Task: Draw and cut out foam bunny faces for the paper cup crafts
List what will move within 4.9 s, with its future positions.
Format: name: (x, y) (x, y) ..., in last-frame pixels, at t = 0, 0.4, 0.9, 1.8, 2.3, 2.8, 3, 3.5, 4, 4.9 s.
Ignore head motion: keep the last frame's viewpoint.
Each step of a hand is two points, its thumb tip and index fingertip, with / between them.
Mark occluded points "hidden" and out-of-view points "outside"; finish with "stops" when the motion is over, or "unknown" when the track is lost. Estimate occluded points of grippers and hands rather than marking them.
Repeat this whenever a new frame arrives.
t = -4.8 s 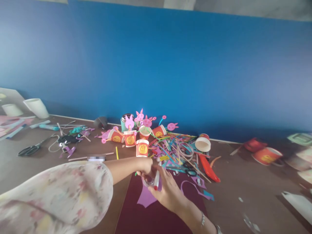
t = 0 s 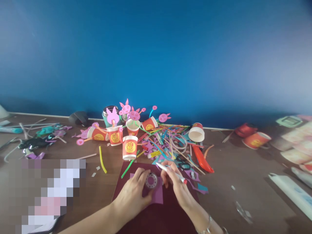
white marker with red end: (171, 172) (170, 172) (167, 180) (157, 195) (152, 170) (163, 180) (164, 188) (177, 171) (179, 173) (181, 172)
clear tape roll: (151, 181) (152, 181) (152, 181) (151, 181) (149, 184) (152, 181) (151, 181) (151, 181) (156, 184) (158, 182)
left hand: (148, 190)/(152, 172) (150, 190)/(153, 173) (149, 192)/(153, 173) (149, 192)/(153, 174) (149, 189)/(152, 180) (149, 190)/(153, 175) (149, 190)/(152, 173) (151, 188)/(152, 173) (153, 193)/(157, 176) (156, 190)/(159, 173)
right hand: (167, 166)/(162, 169) (164, 172)/(164, 175) (159, 181)/(157, 183) (158, 191)/(154, 194) (152, 173)/(154, 179) (157, 179)/(156, 184) (158, 187)/(154, 189) (170, 168)/(167, 165) (173, 171)/(169, 170) (175, 170)/(171, 169)

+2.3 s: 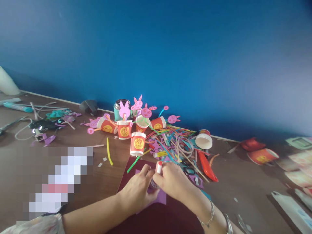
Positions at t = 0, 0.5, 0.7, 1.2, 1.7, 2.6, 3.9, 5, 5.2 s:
white marker with red end: (158, 170) (169, 181) (170, 190) (183, 175) (185, 177) (188, 176) (179, 200) (173, 169) (179, 180)
clear tape roll: (154, 183) (156, 180) (156, 180) (156, 180) (161, 185) (163, 183) stops
left hand: (153, 188)/(157, 179) (153, 189)/(158, 174) (153, 189)/(157, 173) (155, 188)/(158, 172) (157, 192)/(163, 176) (160, 190)/(164, 174) (160, 192)/(166, 174) stops
right hand: (159, 173)/(160, 179) (164, 179)/(162, 184) (164, 188)/(160, 189) (178, 171)/(173, 167) (180, 174)/(175, 172) (183, 173)/(177, 171) (172, 194)/(169, 193) (169, 173)/(173, 179) (172, 179)/(171, 185)

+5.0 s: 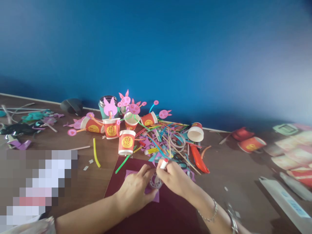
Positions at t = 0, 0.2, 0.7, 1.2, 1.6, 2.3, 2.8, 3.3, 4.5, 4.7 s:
white marker with red end: (163, 166) (169, 176) (158, 188) (174, 168) (173, 161) (164, 160) (169, 166) (167, 168) (167, 168) (169, 171)
clear tape roll: (156, 181) (156, 181) (153, 181) (155, 180) (151, 166) (141, 193) (141, 196) (141, 188) (143, 185) (141, 193)
left hand: (153, 189)/(156, 175) (153, 189)/(157, 173) (152, 189)/(156, 175) (151, 188)/(157, 171) (152, 168)/(150, 160) (137, 202)/(145, 185) (137, 204)/(145, 186) (140, 195)/(142, 175) (139, 197)/(145, 173) (136, 201)/(144, 176)
right hand: (159, 169)/(164, 175) (162, 175)/(162, 182) (159, 183)/(156, 185) (172, 163)/(170, 171) (178, 157)/(175, 159) (169, 156)/(162, 155) (163, 159)/(164, 168) (162, 161)/(158, 166) (161, 161)/(156, 166) (157, 165)/(159, 172)

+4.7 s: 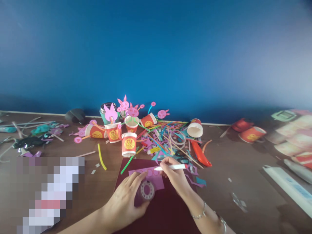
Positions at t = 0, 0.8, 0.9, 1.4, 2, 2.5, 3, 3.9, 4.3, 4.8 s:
white marker with red end: (172, 167) (169, 169) (169, 169) (167, 172) (167, 172) (165, 171) (166, 169) (166, 169) (167, 170) (168, 171)
clear tape roll: (147, 190) (143, 201) stops
purple foam sheet: (150, 179) (146, 174) stops
left hand: (143, 198)/(148, 175) (141, 208)/(145, 191) stops
right hand: (160, 163)/(163, 169) (158, 164)/(164, 171) (158, 164)/(164, 171) (156, 169)/(164, 176) (156, 170)/(163, 177) (155, 168)/(162, 174) (155, 164)/(161, 172) (156, 164)/(163, 172) (159, 166)/(165, 173) (159, 171)/(166, 174)

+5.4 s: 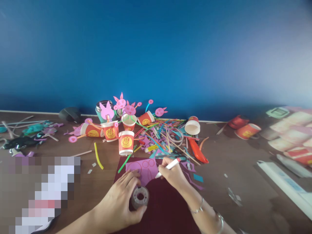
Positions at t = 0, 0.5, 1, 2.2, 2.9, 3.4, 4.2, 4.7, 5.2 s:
right hand: (160, 167)/(165, 171) (159, 167)/(165, 172) (159, 165)/(165, 171) (158, 159)/(163, 167) (161, 163)/(165, 168) (162, 167)/(166, 170) (156, 168)/(163, 173) (154, 166)/(162, 172) (154, 164)/(161, 170)

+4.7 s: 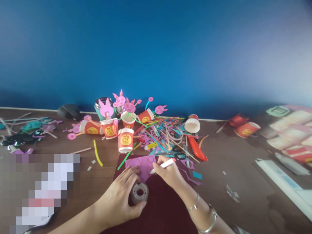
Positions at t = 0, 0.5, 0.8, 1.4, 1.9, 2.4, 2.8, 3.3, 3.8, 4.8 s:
right hand: (154, 164)/(161, 170) (154, 161)/(160, 167) (156, 162)/(162, 168) (155, 162)/(162, 168) (155, 162)/(162, 168) (154, 162)/(162, 168) (155, 162)/(162, 169) (158, 161)/(164, 168) (158, 160)/(164, 167) (157, 157)/(161, 165)

